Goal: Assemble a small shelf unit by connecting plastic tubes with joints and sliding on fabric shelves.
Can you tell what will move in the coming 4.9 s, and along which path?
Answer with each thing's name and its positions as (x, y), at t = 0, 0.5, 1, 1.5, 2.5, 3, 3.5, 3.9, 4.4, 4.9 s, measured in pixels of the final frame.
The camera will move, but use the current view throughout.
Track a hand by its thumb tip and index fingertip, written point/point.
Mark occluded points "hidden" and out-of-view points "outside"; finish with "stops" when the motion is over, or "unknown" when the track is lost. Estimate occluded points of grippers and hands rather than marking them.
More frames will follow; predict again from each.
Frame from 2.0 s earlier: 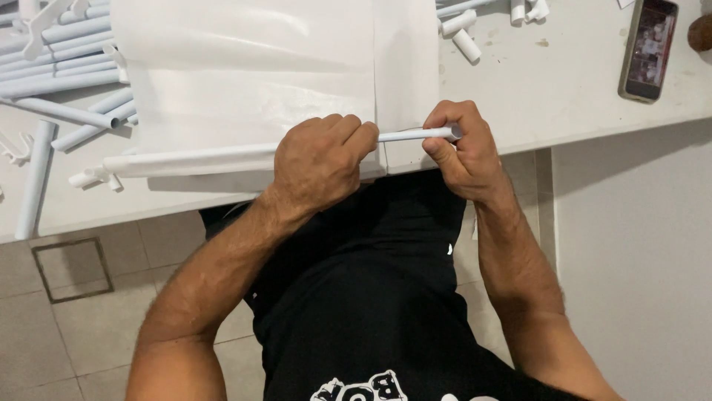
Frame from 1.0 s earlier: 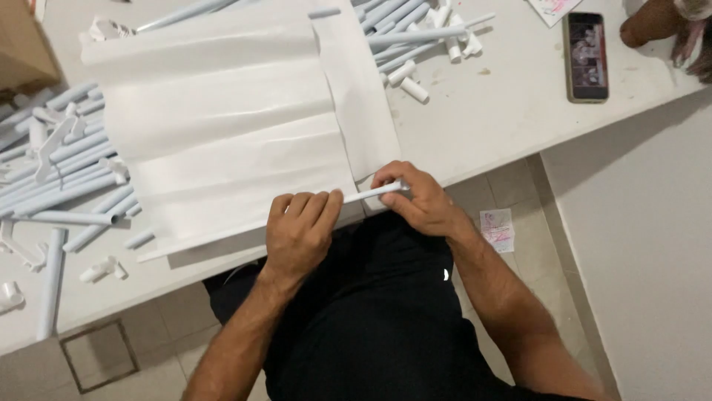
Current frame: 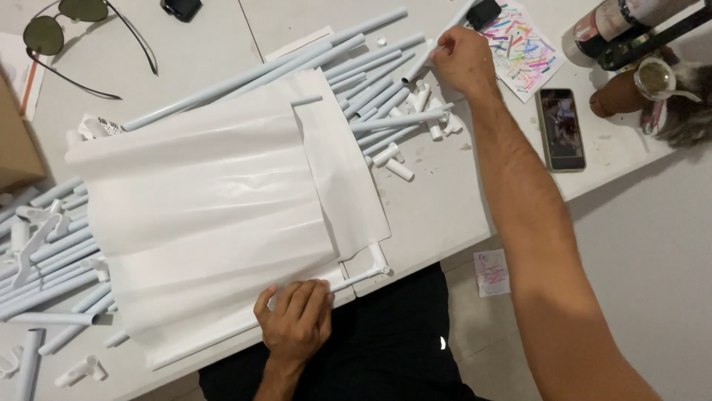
white fabric shelf with side sleeves: (206, 217) (206, 217) (206, 217) (206, 217) (206, 217) (206, 217) (247, 212) (251, 213) (230, 227) (219, 236)
pale blue sleeve tube: (200, 123) (200, 123) (200, 123) (200, 123) (200, 123) (200, 123) (214, 129) (190, 98) (166, 102) (147, 113)
white plastic corner joint: (436, 47) (470, 82) (346, 315) (329, 342) (320, 319) (427, 215) (411, 228) (423, 196) (363, 64) (354, 76)
left hand: (327, 290)/(325, 287) (324, 298)/(325, 301) (332, 362)/(328, 324) (334, 359)/(338, 336) (328, 346)/(311, 346) (248, 202)/(235, 186) (243, 133)/(241, 119) (217, 94)/(223, 89) (224, 93)/(221, 104) (214, 99)/(218, 115)
right hand: (436, 54)/(440, 53) (481, 69)/(471, 81) (360, 301)/(361, 296) (334, 335)/(333, 329) (326, 325)/(312, 287) (417, 220)/(418, 201) (393, 235)/(403, 214) (430, 200)/(417, 184) (361, 70)/(341, 50) (358, 80)/(334, 57)

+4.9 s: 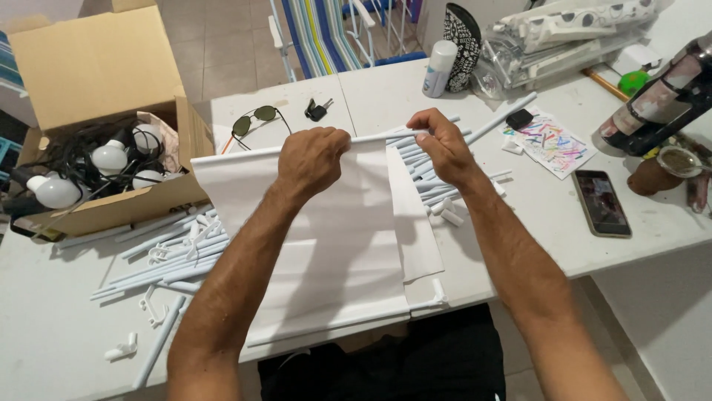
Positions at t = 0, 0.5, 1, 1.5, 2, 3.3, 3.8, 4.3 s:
white fabric shelf with side sleeves: (317, 239) (317, 236) (319, 230) (312, 234) (309, 215) hidden hidden (253, 214)
spare white fabric sheet: (416, 228) (416, 228) (416, 228) (416, 228) (416, 228) (515, 131) (503, 141) (503, 141)
pale blue sleeve tube: (339, 324) (339, 324) (339, 324) (341, 319) (344, 309) hidden hidden (402, 226)
pale blue sleeve tube: (306, 147) (303, 143) (291, 145) (277, 145) (260, 129) hidden hidden hidden
white plastic corner joint: (439, 299) (439, 299) (439, 299) (434, 283) (443, 277) hidden hidden (488, 151)
white plastic corner joint: (421, 133) (421, 132) (409, 127) (377, 114) (379, 89) hidden hidden hidden
left hand: (340, 143)/(339, 153) (340, 138)/(339, 151) (343, 134)/(342, 145) (309, 138)/(318, 133) (291, 121)/(303, 116) unknown
right hand: (422, 134)/(409, 123) (416, 146)/(407, 127) (399, 143)/(387, 102) (426, 301)/(427, 279) (439, 287)/(437, 279) (612, 93)/(614, 103) (424, 246)/(445, 218) (370, 244)/(370, 219)

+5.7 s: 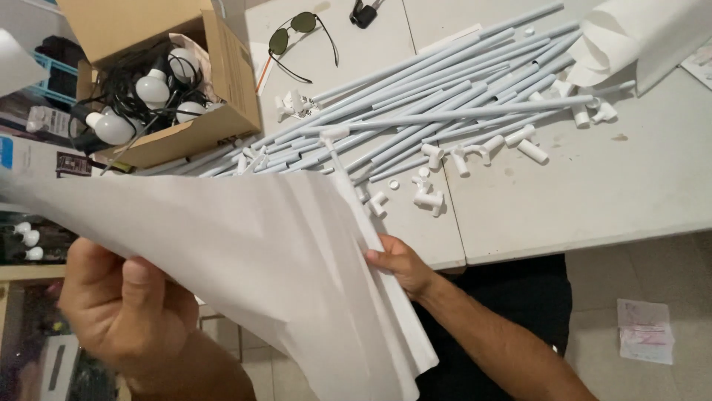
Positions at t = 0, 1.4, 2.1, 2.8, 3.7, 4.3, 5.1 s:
white fabric shelf with side sleeves: (278, 256) (417, 270) (417, 270) (417, 270) (418, 295) (434, 300) (420, 304)
pale blue sleeve tube: (380, 256) (492, 250) (492, 250) (492, 250) (512, 276) (531, 308) (524, 307)
pale blue sleeve tube: (78, 228) (339, 294) stops
white plastic corner joint: (332, 137) (476, 151) (476, 151) (476, 151) (517, 156) (531, 166) (551, 177)
thin pale blue cross tube: hidden (230, 192) (239, 193) (211, 185) (367, 179) (385, 187) (384, 192)
left hand: (139, 263)/(137, 237) (228, 196)/(229, 196) (253, 193)/(249, 186) (215, 179)/(217, 175) (399, 173)/(396, 172) (418, 183)/(419, 184) (403, 188)/(410, 202)
right hand: (370, 250)/(354, 246) (552, 227)/(571, 234) (530, 201)/(536, 206) (526, 205)/(530, 213) (511, 165)/(513, 143) (517, 176)/(521, 152) (533, 184)/(527, 170)

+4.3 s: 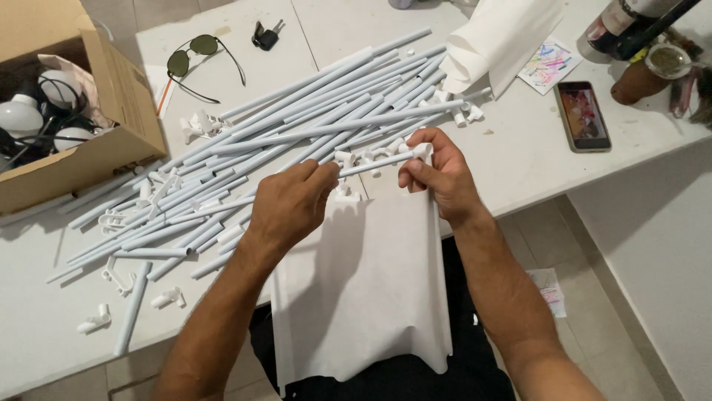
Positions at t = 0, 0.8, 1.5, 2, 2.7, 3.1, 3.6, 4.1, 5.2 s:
white fabric shelf with side sleeves: (362, 284) (347, 286) (341, 287) (346, 284) (356, 287) (351, 286) (369, 269) (353, 279) (343, 269)
pale blue sleeve tube: (438, 267) (429, 262) (424, 265) (436, 255) (434, 275) (437, 246) (447, 234) (412, 265) (423, 263)
pale blue sleeve tube: (278, 312) (278, 312) (278, 312) (278, 312) (278, 312) (278, 312) (278, 312) (278, 312) (247, 306)
white plastic corner joint: (422, 151) (434, 155) (431, 158) (424, 165) (436, 155) (460, 135) (467, 125) (438, 139) (449, 138)
white plastic corner joint: (250, 198) (250, 198) (250, 198) (250, 198) (250, 198) (250, 198) (250, 198) hidden (185, 193)
thin pale blue cross tube: (300, 185) (300, 188) (280, 192) (299, 192) (288, 183) (325, 154) (344, 158) (330, 161) (327, 160)
left hand: (331, 177)/(332, 178) (317, 182)/(325, 195) (318, 187)/(324, 196) (318, 185)/(319, 208) (327, 177)/(315, 188) (302, 160)/(314, 153) (243, 196)/(218, 169) (260, 176)/(278, 171) (182, 197)/(192, 182)
right hand: (412, 160)/(412, 141) (422, 162)/(416, 152) (413, 166)/(411, 155) (411, 172)/(405, 161) (421, 159)/(416, 152) (439, 139)/(443, 130) (458, 127)/(456, 126) (369, 166)/(366, 134) (339, 160)/(345, 160)

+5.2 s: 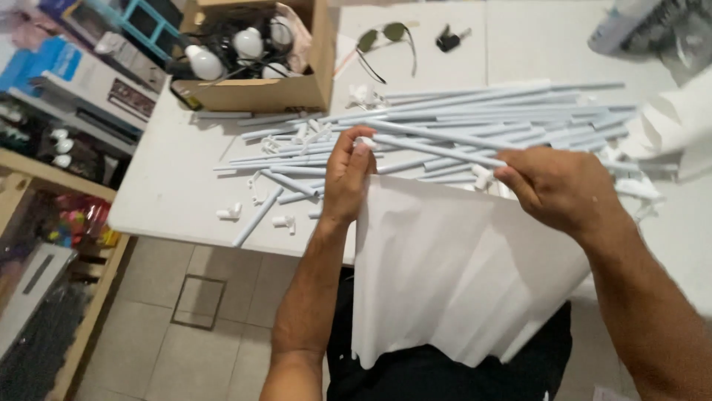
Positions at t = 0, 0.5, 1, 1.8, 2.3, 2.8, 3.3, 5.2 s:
white fabric shelf with side sleeves: (456, 267) (415, 246) (411, 254) (434, 277) (456, 233) (467, 239) (481, 220) (498, 197)
pale blue sleeve tube: (562, 295) (542, 284) (518, 272) (554, 250) (576, 237) (613, 235) (618, 224) (413, 109)
pale blue sleeve tube: (360, 256) (324, 261) (301, 254) (306, 246) (320, 216) (345, 203) (357, 199) (589, 252)
white plastic corner joint: (643, 192) (618, 183) (590, 172) (604, 186) (622, 115) (687, 106) (698, 94) (343, 167)
white plastic corner joint: (364, 144) (293, 155) (289, 153) (307, 144) (293, 139) (338, 81) (370, 50) (504, 341)
thin pale blue cross tube: (495, 165) (407, 175) (425, 170) (447, 174) (444, 132) (506, 91) (544, 70) (425, 254)
left hand: (366, 145)/(376, 137) (305, 154)/(316, 142) (312, 164)/(319, 155) (330, 162)/(343, 147) (313, 157)/(310, 145) (335, 77)/(348, 77) (357, 63)/(360, 44) (509, 337)/(514, 344)
right hand: (502, 170)/(503, 173) (468, 160)/(488, 168) (464, 170)/(477, 177) (488, 175)/(498, 178) (614, 139)/(641, 112) (606, 208)/(599, 208) (617, 198)/(607, 193) (658, 268)/(647, 282)

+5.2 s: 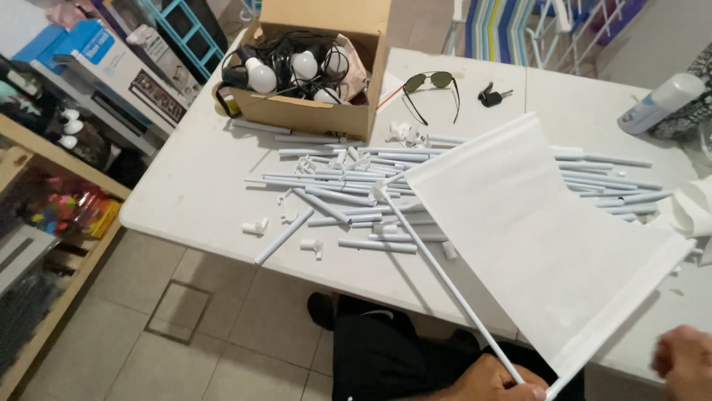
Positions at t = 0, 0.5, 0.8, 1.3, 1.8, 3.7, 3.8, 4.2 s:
white fabric shelf with side sleeves: (540, 245) (518, 169) (491, 148) (474, 197) (515, 219) (452, 294) stops
pale blue sleeve tube: (467, 148) (403, 107) (339, 115) (322, 177) (365, 192) (380, 255) stops
pale blue sleeve tube: (623, 312) (600, 320) (595, 252) (608, 271) (624, 295) (565, 330) stops
white plastic corner joint: (380, 193) (357, 190) (359, 222) hidden hidden hidden hidden (639, 254)
white plastic corner joint: (547, 394) (571, 351) (584, 306) hidden hidden outside stops
thin pale blue cross tube: (456, 292) (461, 276) (475, 270) (474, 284) (469, 283) outside stops
left hand: (541, 390)/(545, 397) (490, 313)/(491, 298) (378, 223)/(358, 198) (377, 240)/(371, 232) (367, 252)/(367, 256) unknown
right hand: (670, 334)/(659, 347) (577, 292)/(596, 272) (581, 249)/(554, 262) (593, 297)/(587, 306) (606, 302)/(596, 317) outside outside outside

